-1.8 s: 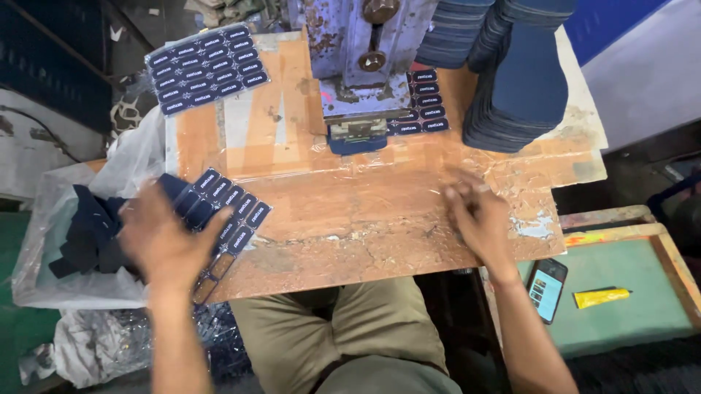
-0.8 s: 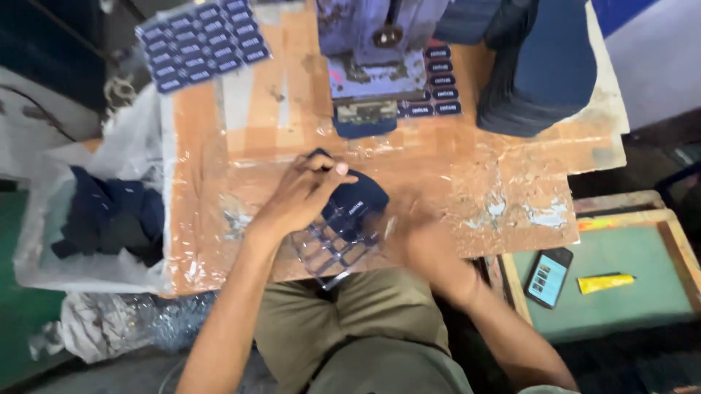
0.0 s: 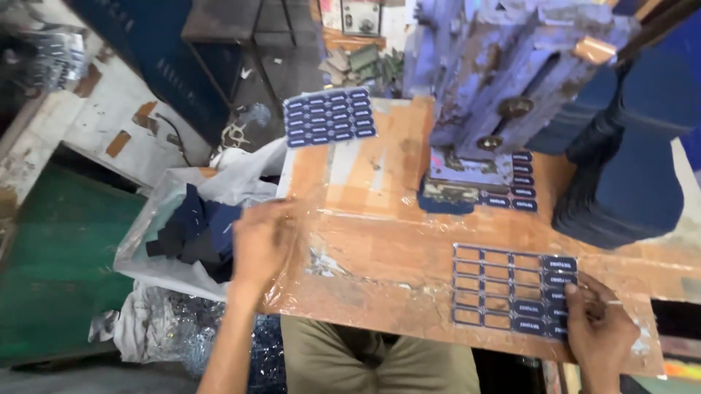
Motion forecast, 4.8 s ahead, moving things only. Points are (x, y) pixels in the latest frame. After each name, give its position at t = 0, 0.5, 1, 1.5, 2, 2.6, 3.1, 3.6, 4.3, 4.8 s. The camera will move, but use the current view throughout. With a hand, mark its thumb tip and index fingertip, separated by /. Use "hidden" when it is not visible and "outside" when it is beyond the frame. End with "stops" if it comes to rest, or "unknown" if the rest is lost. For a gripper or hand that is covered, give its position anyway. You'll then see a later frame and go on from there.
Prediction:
navy label transfer sheet, mostly used: (515, 290) (517, 294) (551, 310) (551, 310) (551, 310) (551, 310) (532, 306) (419, 195) stops
navy label transfer sheet, mostly full: (517, 186) (520, 189) (327, 224) (305, 238) (290, 239) stops
navy fabric shoe tongue: (447, 204) (450, 201) (285, 243) (266, 252) (248, 259) stops
navy fabric shoe tongue: hidden hidden (627, 180) (657, 193) (438, 209) (438, 203) (438, 207) (444, 212) stops
left hand: (289, 224)/(295, 203) (454, 205)/(443, 169) (290, 264)/(263, 213) (269, 277)/(237, 223) (404, 252)/(400, 210) (423, 246)/(420, 211) stops
right hand: (571, 287)/(580, 280) (578, 290)/(588, 278) (617, 256)/(673, 225) (698, 242)/(699, 241) (436, 261)/(450, 221) (475, 290)/(510, 248) (549, 306)/(548, 290) (466, 213)/(472, 192) (464, 212)/(474, 201) (466, 213)/(476, 201)

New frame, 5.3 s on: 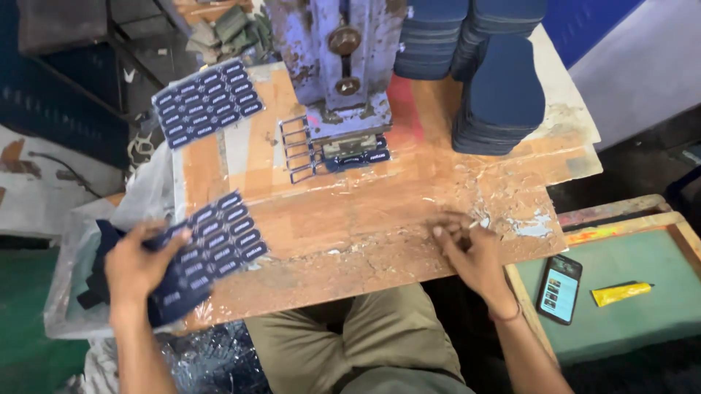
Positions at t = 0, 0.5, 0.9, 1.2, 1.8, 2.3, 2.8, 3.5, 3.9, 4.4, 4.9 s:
navy label transfer sheet, mostly used: (326, 151) (326, 151) (326, 151) (326, 151) (329, 131) (302, 231) (226, 222) (224, 237) stops
navy label transfer sheet, mostly full: (210, 250) (370, 220) (403, 387) (473, 200) (503, 200) (491, 216) (491, 216) (491, 216) (491, 216) (541, 230) (371, 171)
navy fabric shoe tongue: (175, 282) (333, 237) (340, 230) (285, 210) hidden hidden hidden hidden hidden hidden hidden
navy fabric shoe tongue: (353, 161) (353, 161) (353, 161) (353, 161) (351, 141) (312, 223) (232, 221) stops
navy fabric shoe tongue: hidden hidden hidden hidden hidden (510, 85) (366, 212) (353, 156) stops
left hand: (188, 238)/(160, 227) (332, 203)/(316, 188) (349, 204)/(353, 215) (330, 242)/(331, 227) (339, 158)/(330, 126) (287, 278)/(293, 239) (234, 282)/(211, 241) (353, 203)/(338, 167) (358, 205)/(337, 164) (356, 206)/(338, 169) (360, 217)/(333, 170)
right hand: (438, 227)/(441, 226) (391, 223)/(387, 205) (434, 350)/(418, 334) (492, 216)/(504, 201) (539, 206)/(552, 197) (520, 131)/(526, 114) (386, 297)/(387, 251) (362, 199)/(367, 168) (371, 191)/(371, 173) (566, 233)/(573, 233) (408, 164)/(409, 146)

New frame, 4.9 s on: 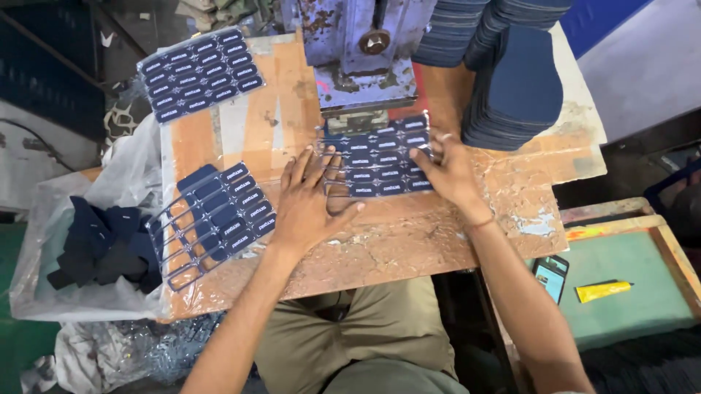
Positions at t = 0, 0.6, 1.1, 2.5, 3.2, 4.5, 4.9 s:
navy label transfer sheet, mostly used: (210, 227) (210, 227) (210, 227) (344, 238) (451, 237) (480, 192) (480, 192)
navy label transfer sheet, mostly full: (375, 159) (375, 158) (377, 158) (376, 155) (376, 155) (281, 230) (236, 237)
navy fabric shoe tongue: (217, 211) (217, 211) (217, 211) (326, 219) (315, 217) hidden hidden
navy fabric shoe tongue: (356, 142) (356, 142) (356, 142) (356, 142) (356, 142) (233, 182) (196, 186)
left hand: (361, 207)/(333, 156) (357, 198)/(334, 159) (350, 191)/(335, 160) (325, 227)/(289, 196) (368, 242)/(364, 215) (248, 222)/(220, 175) (216, 219)/(159, 175)
right hand: (412, 152)/(413, 133) (413, 149)/(412, 126) (412, 148)/(413, 123) (371, 225)/(368, 208) (493, 229)/(492, 231) unknown

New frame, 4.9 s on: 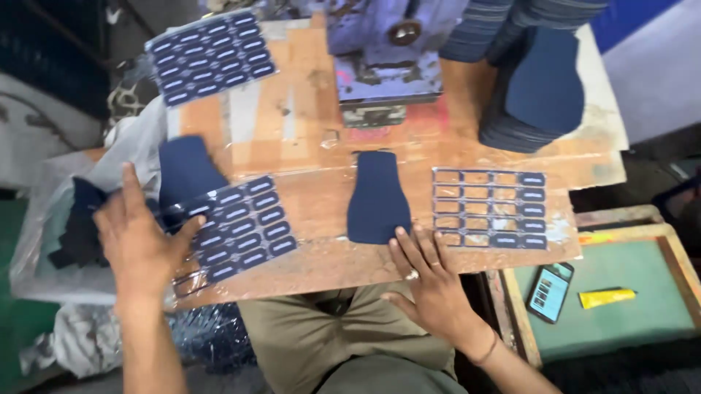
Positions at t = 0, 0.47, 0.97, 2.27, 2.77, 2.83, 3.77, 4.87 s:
navy label transfer sheet, mostly used: (490, 208) (490, 208) (523, 210) (330, 112) (334, 113) (334, 112) (325, 110) (325, 110)
navy label transfer sheet, mostly full: (232, 235) (210, 236) (210, 236) (210, 236) (210, 236) (210, 236) (203, 264) (457, 215)
navy fabric shoe tongue: (192, 181) (184, 180) (184, 180) (184, 180) (184, 180) (184, 180) (129, 215) (299, 207)
navy fabric shoe tongue: (378, 199) (364, 136) stops
left hand: (212, 215)/(153, 168) (359, 185)/(349, 147) (359, 187)/(349, 151) (364, 186)/(341, 143) (365, 186)/(345, 143) (365, 186)/(345, 144) (171, 242)/(138, 235) (334, 237)/(342, 216)
right hand: (384, 285)/(392, 239) (377, 185)/(380, 150) (551, 229)/(574, 223) (399, 124)/(401, 117) (400, 122)/(404, 125) (400, 122)/(403, 124) (456, 238)/(453, 217) (498, 199)/(507, 185)

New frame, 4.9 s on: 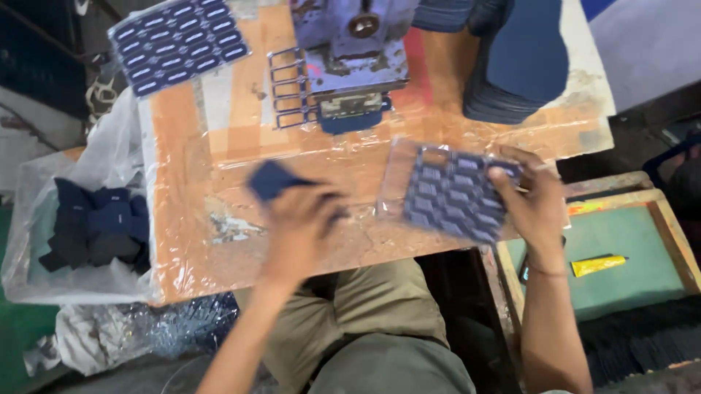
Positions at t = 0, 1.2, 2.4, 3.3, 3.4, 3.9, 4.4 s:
navy label transfer sheet, mostly used: (309, 90) (200, 183) stops
navy label transfer sheet, mostly full: (451, 194) (486, 198) (504, 202) (373, 125) stops
navy fabric shoe tongue: (353, 120) (218, 192) (217, 182) stops
navy fabric shoe tongue: hidden (537, 53) (357, 117) stops
left hand: (326, 221)/(333, 199) (205, 243)/(201, 195) (355, 172)/(338, 132) (338, 159)/(334, 134) (335, 155)/(333, 134) stops
right hand: (494, 174)/(502, 160) (529, 155)/(532, 136) (514, 211)/(565, 186) (413, 118)/(421, 102) (413, 119)/(423, 98) stops

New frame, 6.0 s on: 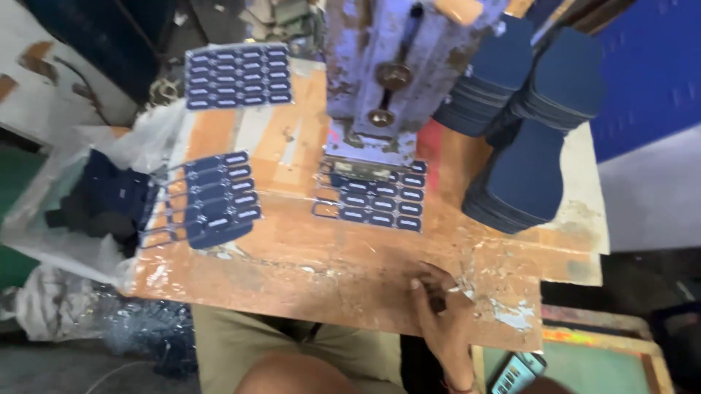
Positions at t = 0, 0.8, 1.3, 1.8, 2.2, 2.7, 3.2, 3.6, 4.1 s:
navy label transfer sheet, mostly used: (203, 200) (203, 200) (203, 200) (189, 213) (278, 292) (283, 302) (460, 277) (473, 276) (480, 290)
navy label transfer sheet, mostly full: (372, 195) (372, 195) (372, 195) (372, 195) (372, 195) (372, 195) (372, 195) (372, 195) (351, 206)
navy fabric shoe tongue: (217, 206) (217, 206) (217, 206) (196, 225) (270, 287) (318, 264) (205, 243) hidden hidden
navy fabric shoe tongue: (356, 184) (356, 184) (356, 184) (356, 184) (356, 184) (356, 184) (356, 184) (356, 184) (325, 160)
right hand: (417, 282)/(423, 265) (460, 261)/(465, 256) (453, 279)/(455, 271) (426, 285)/(429, 277) (337, 302)/(349, 263) (341, 330)/(338, 325) (499, 326)/(505, 311) (514, 293)/(530, 280) (525, 222)/(559, 188)

